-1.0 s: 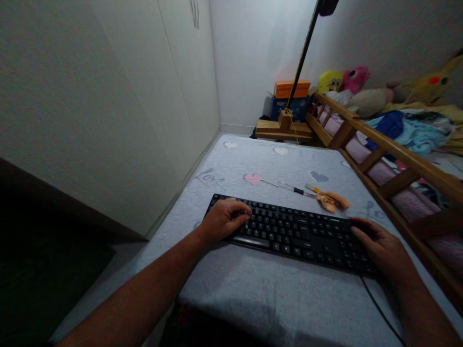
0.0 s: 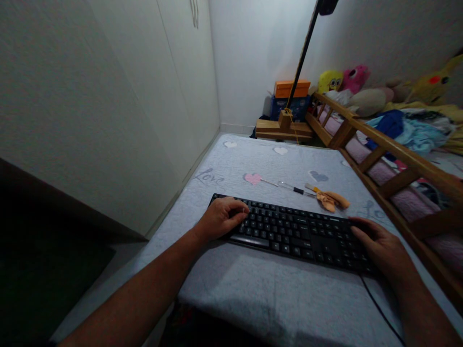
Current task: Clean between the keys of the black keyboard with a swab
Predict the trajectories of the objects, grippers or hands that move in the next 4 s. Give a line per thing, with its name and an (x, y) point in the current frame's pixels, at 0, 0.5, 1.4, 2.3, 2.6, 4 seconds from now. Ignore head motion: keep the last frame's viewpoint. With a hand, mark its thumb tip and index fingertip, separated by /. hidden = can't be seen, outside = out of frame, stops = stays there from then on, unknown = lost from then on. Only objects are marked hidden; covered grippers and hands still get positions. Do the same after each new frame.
small cotton swab: (245, 218) (249, 220) (249, 220) (257, 214) stops
left hand: (244, 215)/(247, 215) (248, 215)/(251, 216) (249, 215)/(252, 215) (254, 210)/(258, 211) stops

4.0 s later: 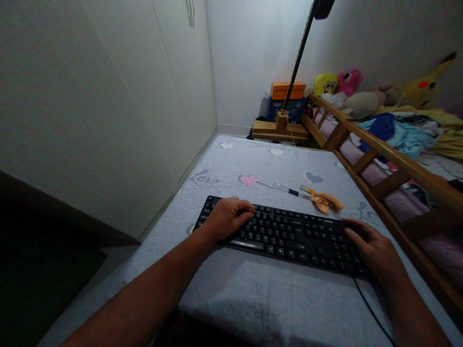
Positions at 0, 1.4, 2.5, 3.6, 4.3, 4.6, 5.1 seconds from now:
right hand: (346, 229)/(343, 222) (346, 229)/(344, 222) (346, 229)/(343, 223) (346, 229)/(343, 222) (345, 229)/(343, 223) (345, 229)/(343, 222) (350, 220)/(344, 211)

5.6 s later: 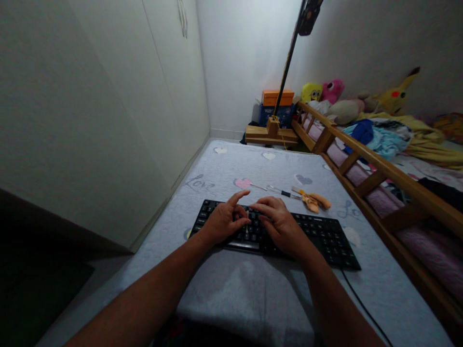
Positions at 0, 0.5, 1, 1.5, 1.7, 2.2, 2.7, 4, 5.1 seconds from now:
left hand: (248, 221)/(250, 192) (249, 223)/(252, 196) (225, 198)/(227, 193) (219, 197)/(218, 199) (216, 193)/(215, 196) stops
right hand: (263, 217)/(247, 209) (253, 216)/(249, 218) (254, 223)/(249, 222) (255, 224)/(249, 226) (256, 221)/(250, 224) (254, 226)/(250, 230) (256, 221)/(250, 224) (258, 221)/(253, 223) (261, 220)/(255, 223)

